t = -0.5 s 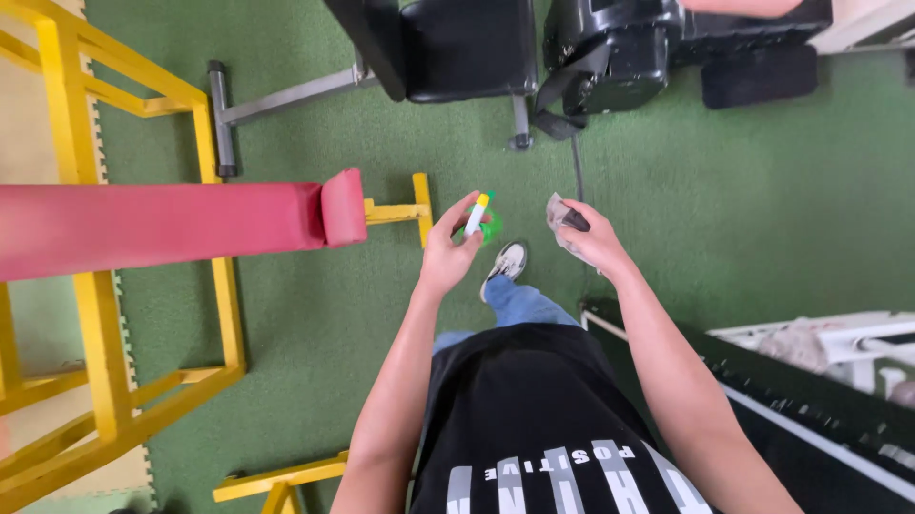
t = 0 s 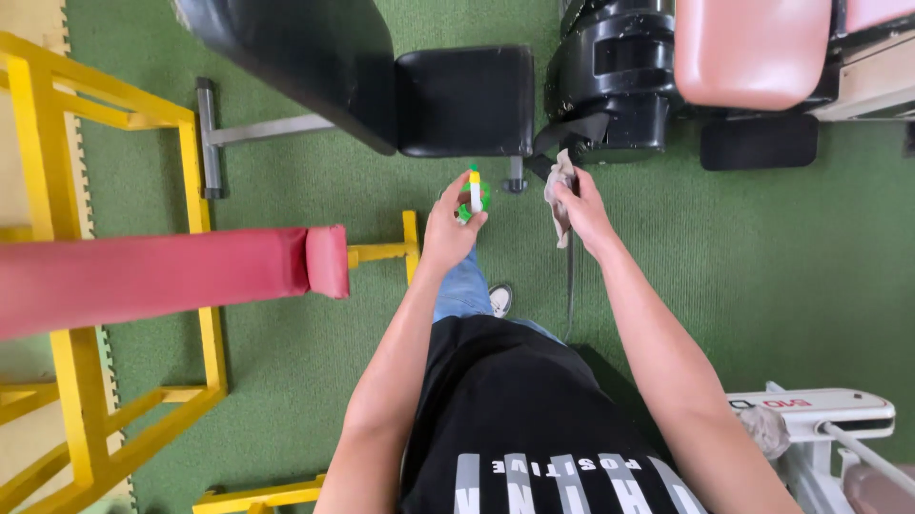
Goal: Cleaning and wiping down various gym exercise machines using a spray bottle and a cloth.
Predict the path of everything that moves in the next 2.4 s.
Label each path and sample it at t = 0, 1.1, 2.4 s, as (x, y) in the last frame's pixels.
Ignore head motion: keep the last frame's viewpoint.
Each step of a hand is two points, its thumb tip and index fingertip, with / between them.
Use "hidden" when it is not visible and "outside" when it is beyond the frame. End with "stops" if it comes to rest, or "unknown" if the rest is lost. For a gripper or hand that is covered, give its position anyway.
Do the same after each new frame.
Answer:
green spray bottle: (473, 196) (434, 57) (458, 64)
beige cloth with dark scrub pad: (560, 194) (465, 52) (490, 49)
left hand: (485, 217)/(469, 171) (463, 105)/(449, 75) (589, 79)/(564, 68)
right hand: (558, 185)/(562, 169) (472, 78)/(473, 62) (627, 58)/(618, 52)

